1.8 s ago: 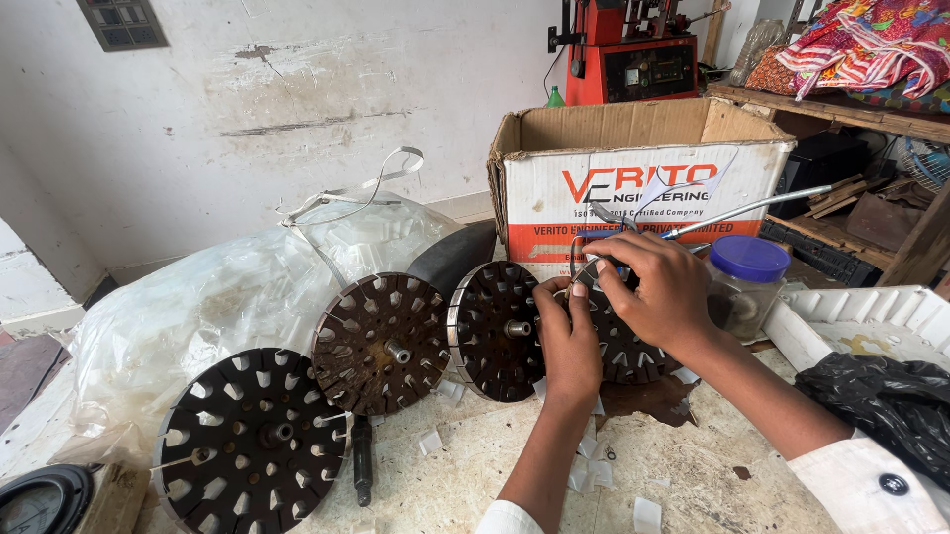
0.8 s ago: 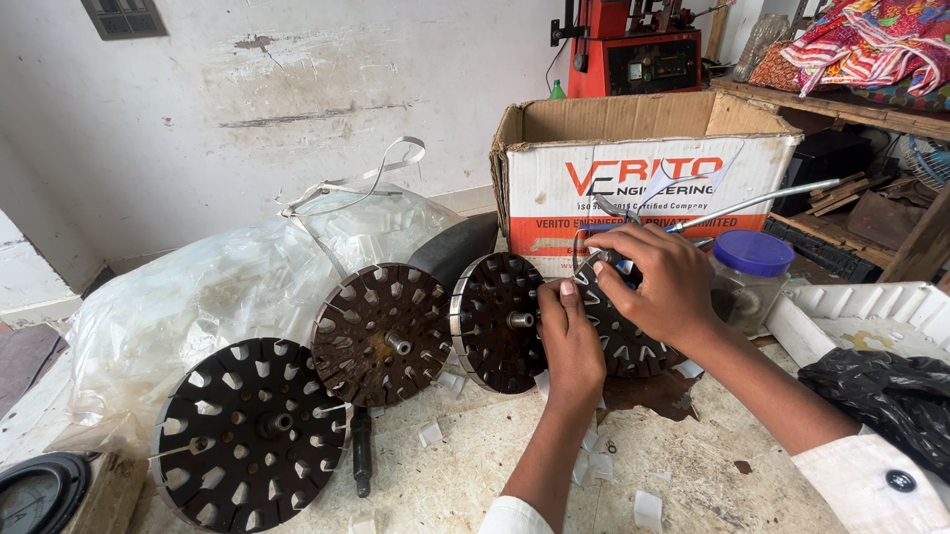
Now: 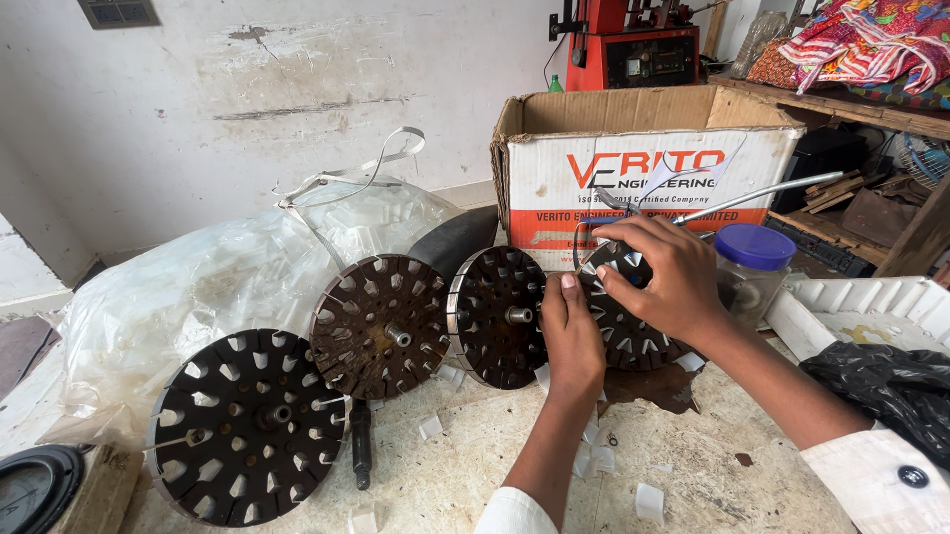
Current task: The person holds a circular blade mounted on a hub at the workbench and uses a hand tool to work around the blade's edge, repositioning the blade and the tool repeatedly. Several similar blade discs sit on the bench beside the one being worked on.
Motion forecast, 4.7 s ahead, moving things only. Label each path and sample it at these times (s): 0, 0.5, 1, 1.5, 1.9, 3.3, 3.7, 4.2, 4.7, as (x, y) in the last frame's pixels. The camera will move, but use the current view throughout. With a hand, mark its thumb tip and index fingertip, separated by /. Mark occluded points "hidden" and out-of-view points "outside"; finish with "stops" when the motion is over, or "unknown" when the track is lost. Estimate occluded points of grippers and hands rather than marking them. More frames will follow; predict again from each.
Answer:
left hand: (565, 274)/(586, 282) (593, 274)/(608, 271) (607, 283)/(609, 286) (587, 272)/(583, 295) (590, 273)/(589, 288) (587, 267)/(603, 282) (590, 271)/(597, 286) (587, 275)/(587, 289) (570, 272)/(605, 264)
right hand: (605, 271)/(601, 235) (654, 248)/(642, 226) (662, 240)/(648, 226) (639, 240)/(644, 234) (600, 267)/(597, 239) (605, 266)/(615, 242) (606, 276)/(597, 244) (623, 303)/(585, 247) (633, 277)/(609, 247)

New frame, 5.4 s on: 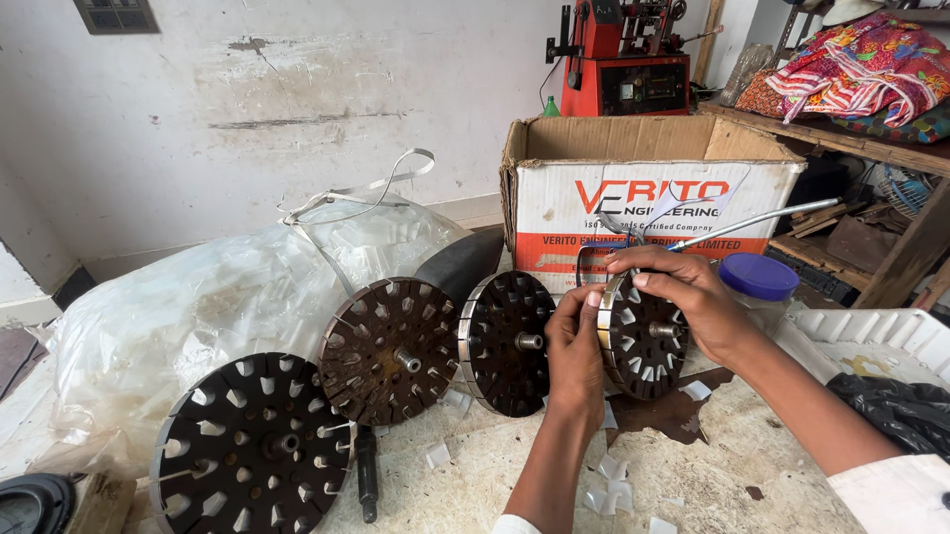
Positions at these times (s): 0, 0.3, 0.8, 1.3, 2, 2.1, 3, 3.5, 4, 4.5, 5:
left hand: (594, 292)/(611, 291) (587, 292)/(610, 302) (579, 297)/(603, 298) (576, 295)/(601, 291) (589, 294)/(592, 281) (605, 299)/(592, 282) (612, 285)/(601, 302) (615, 284)/(599, 310) (604, 287)/(594, 300) (613, 286)/(594, 309) (606, 282)/(592, 304)
right hand: (643, 283)/(618, 271) (641, 283)/(615, 269) (638, 286)/(612, 272) (638, 285)/(607, 273) (627, 302)/(591, 265) (641, 291)/(607, 244) (654, 256)/(653, 276) (655, 258)/(650, 274) (644, 259)/(642, 274) stops

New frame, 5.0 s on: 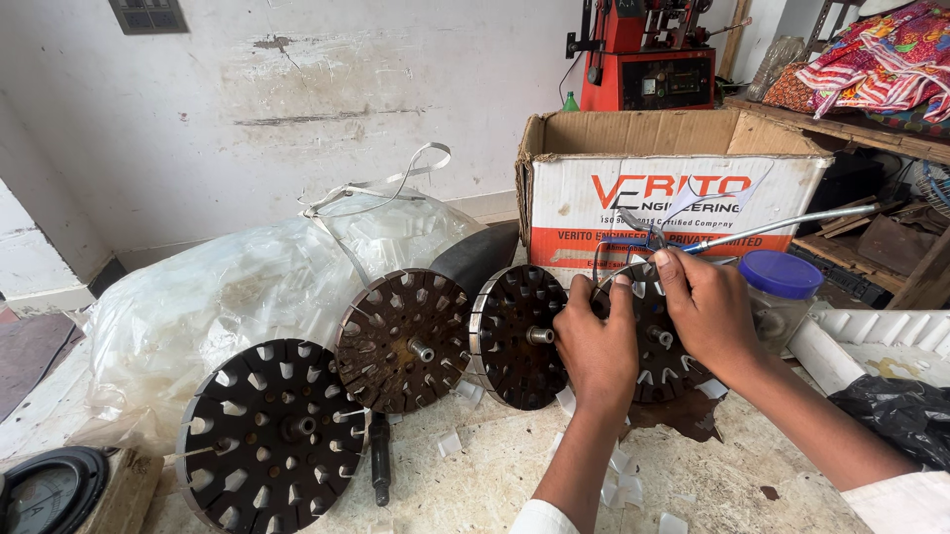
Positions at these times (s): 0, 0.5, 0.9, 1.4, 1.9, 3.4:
left hand: (622, 279)/(607, 301) (615, 280)/(607, 299) (618, 283)/(607, 291) (610, 284)/(593, 305) (613, 286)/(595, 309) (593, 287)/(603, 309)
right hand: (658, 254)/(663, 277) (654, 256)/(657, 274) (651, 255)/(653, 277) (622, 277)/(635, 266) (615, 278)/(628, 275) (618, 292)/(631, 267)

